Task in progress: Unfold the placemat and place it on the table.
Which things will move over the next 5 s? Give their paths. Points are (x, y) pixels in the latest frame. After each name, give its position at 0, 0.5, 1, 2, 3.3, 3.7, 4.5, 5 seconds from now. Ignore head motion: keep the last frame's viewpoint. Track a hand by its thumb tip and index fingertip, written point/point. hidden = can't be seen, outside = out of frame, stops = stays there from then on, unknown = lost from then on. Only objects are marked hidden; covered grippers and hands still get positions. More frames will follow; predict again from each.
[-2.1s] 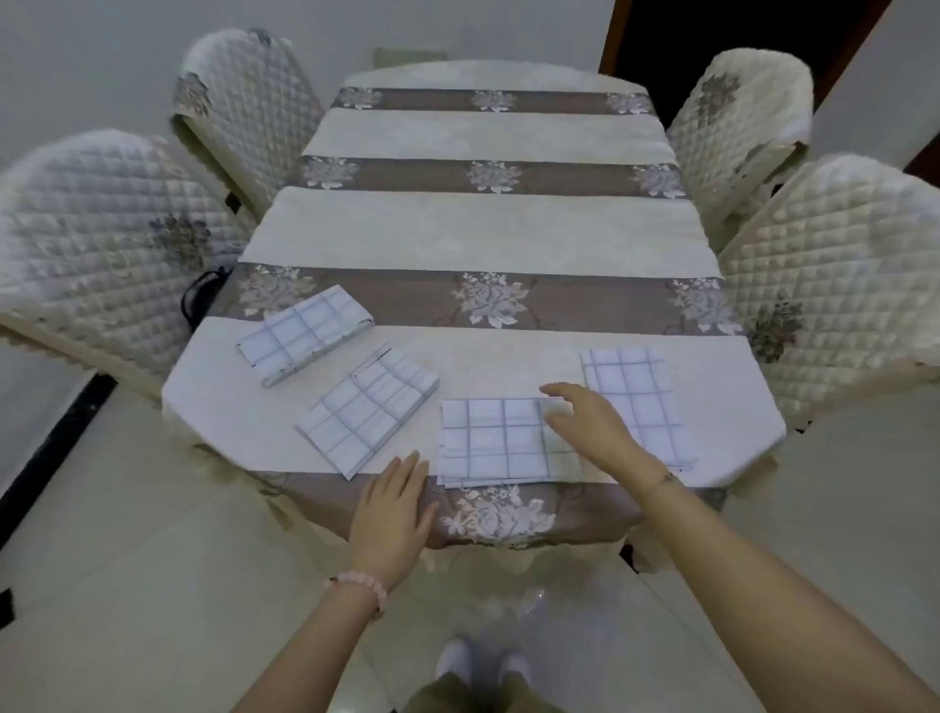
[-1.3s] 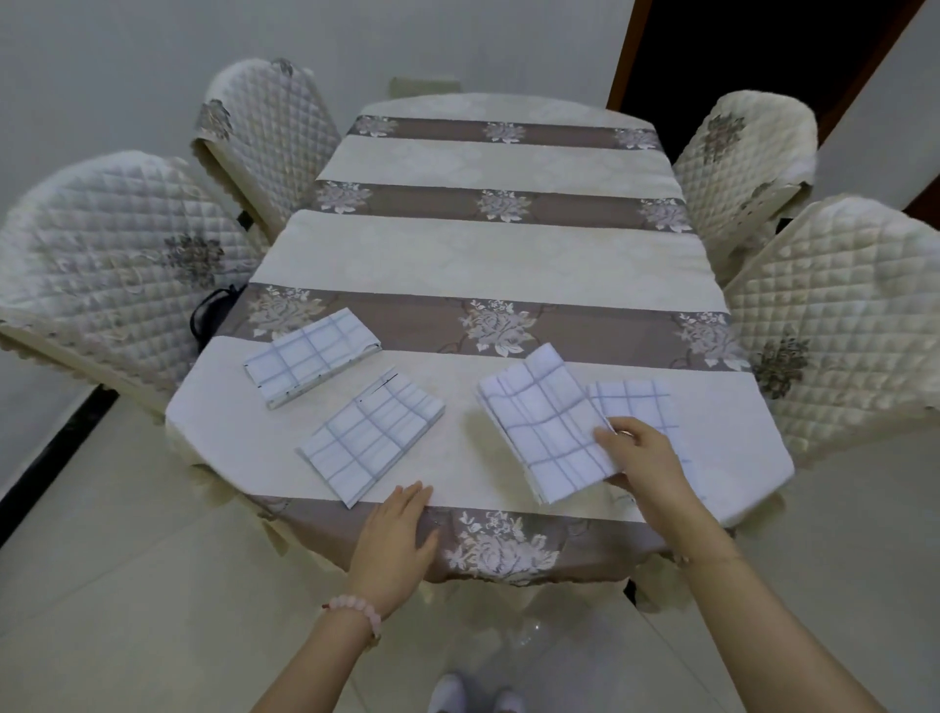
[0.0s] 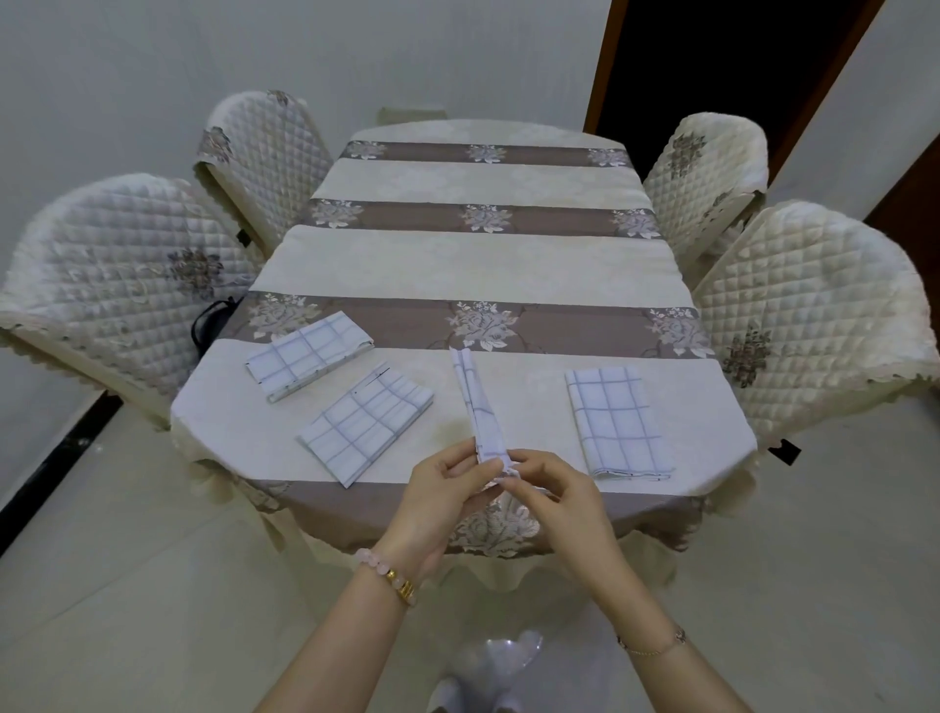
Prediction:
white checkered placemat: (483, 419) (500, 471) (482, 489) (518, 488) (484, 501) (477, 491) (448, 467) (437, 478)
left hand: (502, 461)/(508, 441) (433, 491)/(433, 479) (408, 529)/(387, 507) (499, 420)/(491, 446) (408, 410)/(410, 425) (358, 377)/(362, 386) (327, 399)/(319, 399) (558, 518)/(546, 483)
right hand: (504, 474)/(503, 483) (577, 470)/(576, 470) (571, 486)/(568, 478) (594, 423)/(604, 410) (580, 452)/(565, 458) (596, 405)/(591, 409) (575, 513)/(576, 517) (549, 503)/(540, 504)

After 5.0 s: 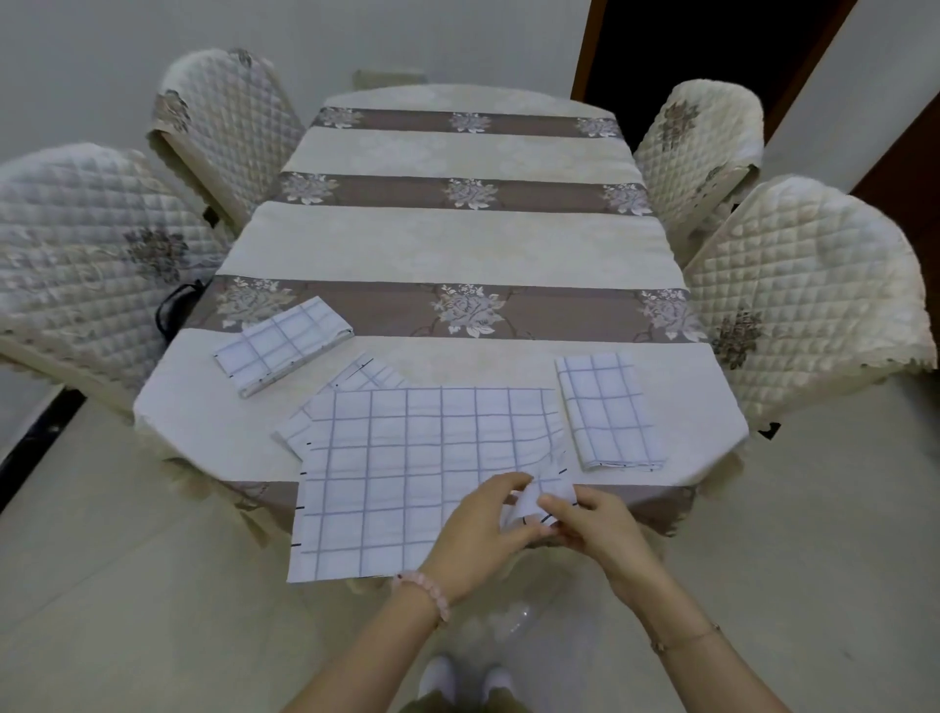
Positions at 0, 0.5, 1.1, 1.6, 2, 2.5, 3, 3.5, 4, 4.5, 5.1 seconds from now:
white checkered placemat: (423, 478) (474, 486) (473, 494) (451, 474) (458, 481) (468, 512) (443, 513) (294, 627) outside outside outside
left hand: (551, 519)/(538, 480) (408, 421)/(412, 436) (306, 381)/(303, 396) (292, 402)/(293, 416) (285, 484)/(289, 489) (279, 506)/(285, 509) (203, 507)/(210, 506) outside outside outside outside
right hand: (540, 501)/(532, 501) (593, 471)/(594, 470) (632, 375)/(634, 391) (605, 447)/(609, 443) (621, 474)/(622, 486) (653, 520)/(647, 529) (657, 472)/(649, 488) (479, 500)/(489, 518) (244, 560)/(258, 579) outside outside

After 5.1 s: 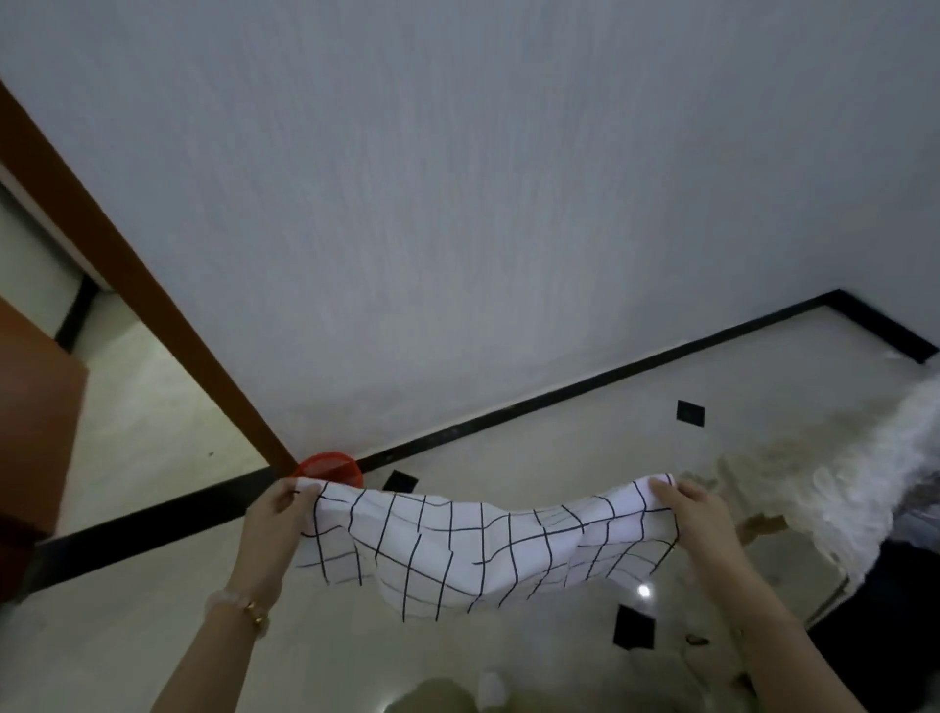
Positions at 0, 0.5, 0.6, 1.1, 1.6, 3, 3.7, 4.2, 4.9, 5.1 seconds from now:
white checkered placemat: (485, 547) (557, 358) (577, 329) (690, 281) (867, 221) outside outside outside outside outside
left hand: (316, 487)/(326, 490) (451, 309)/(457, 315) (487, 268)/(492, 272) (628, 219)/(630, 224) (787, 177)/(786, 183) outside outside outside outside outside
right hand: (650, 488)/(643, 500) (700, 367)/(694, 379) (731, 338)/(723, 350) (833, 322)/(823, 323) outside outside outside outside outside outside

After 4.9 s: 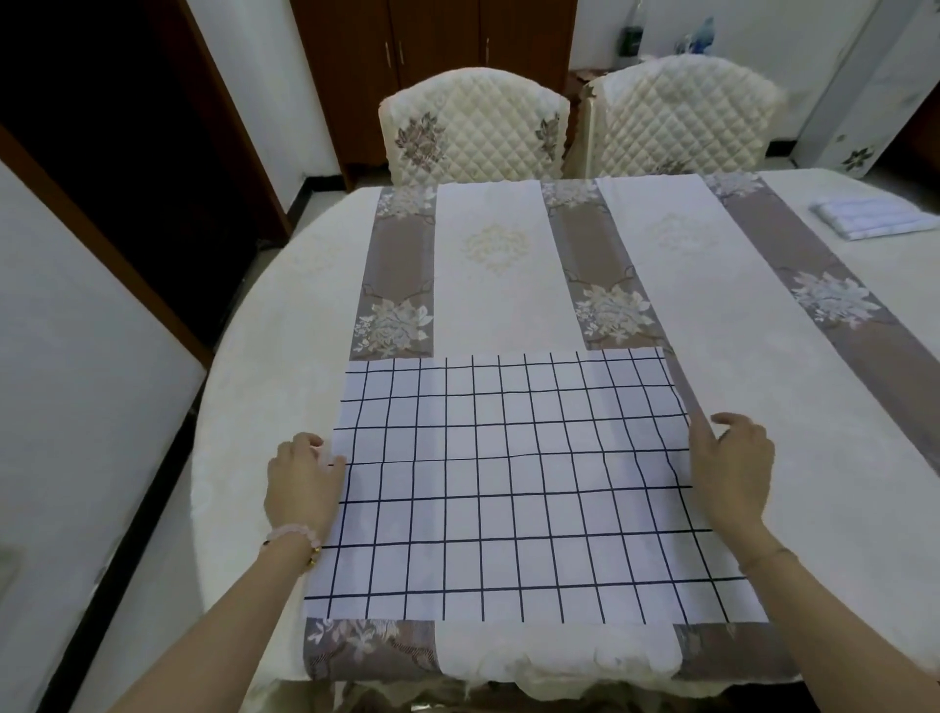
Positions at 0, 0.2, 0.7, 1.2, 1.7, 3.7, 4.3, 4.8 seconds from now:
left hand: (339, 456)/(321, 445) (395, 468)/(387, 431) (406, 475)/(388, 419) (434, 495)/(439, 483) outside outside unknown
right hand: (693, 431)/(708, 428) (642, 532)/(637, 500) (640, 568)/(650, 516) (690, 544)/(674, 520) outside outside outside unknown

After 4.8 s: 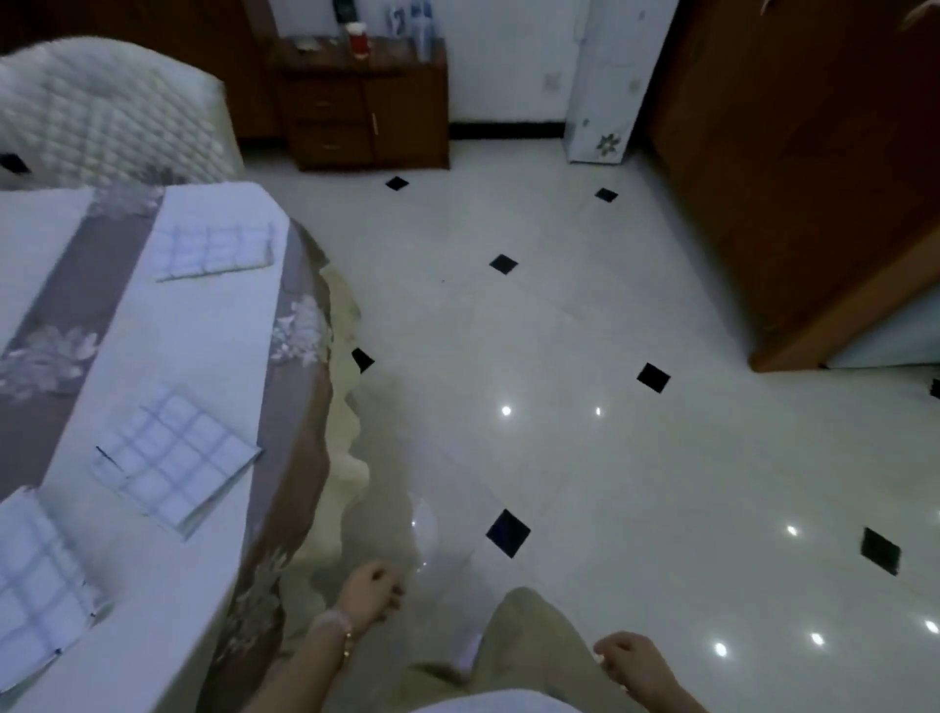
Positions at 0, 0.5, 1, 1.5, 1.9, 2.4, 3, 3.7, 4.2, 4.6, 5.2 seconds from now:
white checkered placemat: (214, 250) (214, 250) (214, 250) (214, 250) (224, 249) (185, 230) (206, 253) (209, 241) (216, 280) (209, 269) (186, 235)

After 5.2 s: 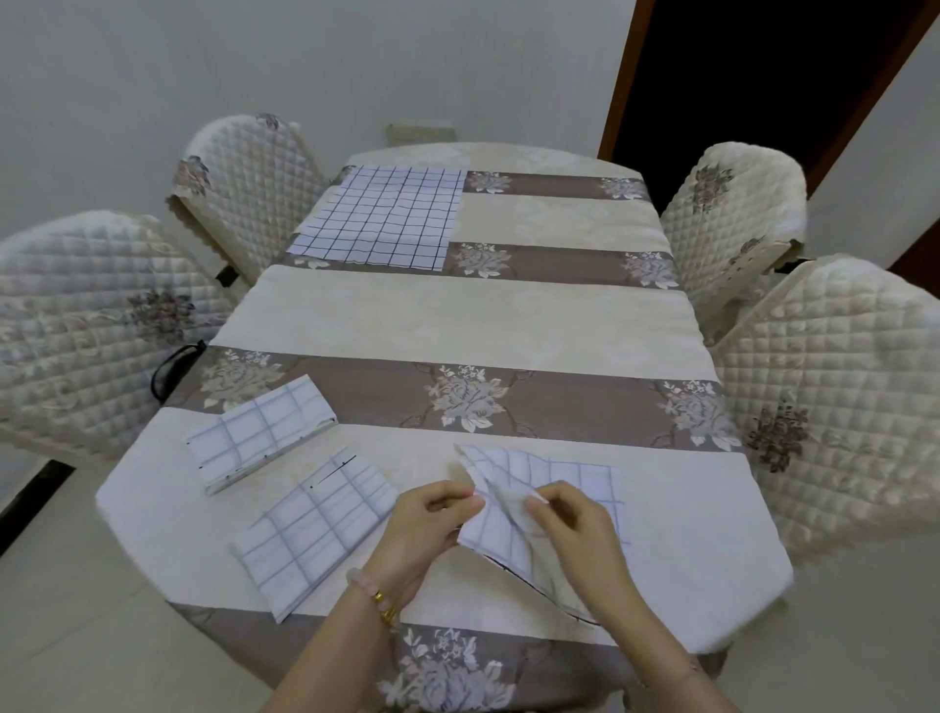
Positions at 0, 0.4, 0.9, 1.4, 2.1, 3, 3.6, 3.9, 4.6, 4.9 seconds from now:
white checkered placemat: (540, 526) (490, 525) (479, 526) (465, 528) (500, 542) (531, 517) (593, 556) (673, 640) outside outside
left hand: (478, 498)/(479, 496) (364, 427)/(366, 432) (367, 446)/(345, 438) (593, 543)/(586, 533) (375, 427)/(373, 435) (361, 408)/(372, 413) (435, 408)/(428, 422) (525, 443)/(511, 460) outside/(914, 672) outside
right hand: (530, 497)/(530, 512) (623, 429)/(615, 438) (610, 547)/(603, 544) (582, 518)/(571, 529) (675, 486)/(665, 491) (700, 490)/(692, 497) (827, 588)/(836, 599) outside outside outside

